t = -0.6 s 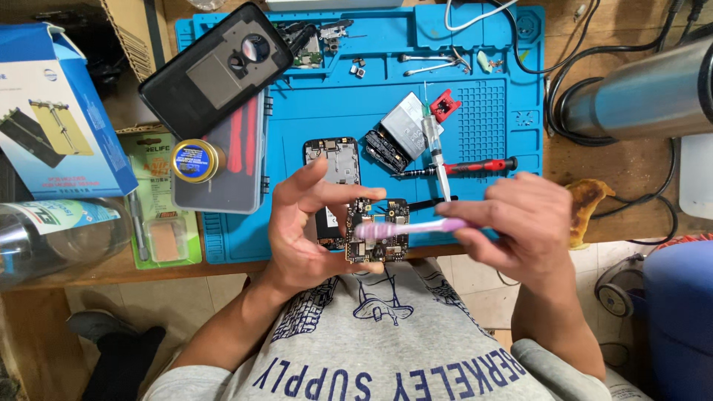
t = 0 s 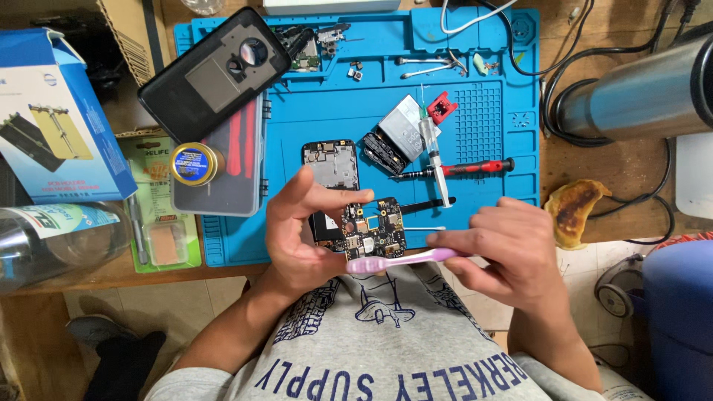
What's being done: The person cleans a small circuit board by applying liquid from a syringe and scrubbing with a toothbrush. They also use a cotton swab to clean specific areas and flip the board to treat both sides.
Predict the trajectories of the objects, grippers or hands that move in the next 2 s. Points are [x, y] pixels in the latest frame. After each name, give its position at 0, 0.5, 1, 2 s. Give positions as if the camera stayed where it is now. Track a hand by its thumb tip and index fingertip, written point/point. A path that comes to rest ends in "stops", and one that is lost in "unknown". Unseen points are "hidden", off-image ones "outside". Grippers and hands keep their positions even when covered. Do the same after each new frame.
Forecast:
small black circuit board: [373, 232] [376, 229] [373, 238] [362, 243]
pink and white toothbrush: [414, 258] [429, 248] [437, 252] [443, 226]
left hand: [374, 273]/[304, 170] [376, 271]/[302, 171] [367, 280]/[303, 168] [355, 283]/[297, 161]
right hand: [442, 261]/[430, 241] [454, 247]/[450, 233] [462, 251]/[450, 241] [470, 232]/[457, 218]

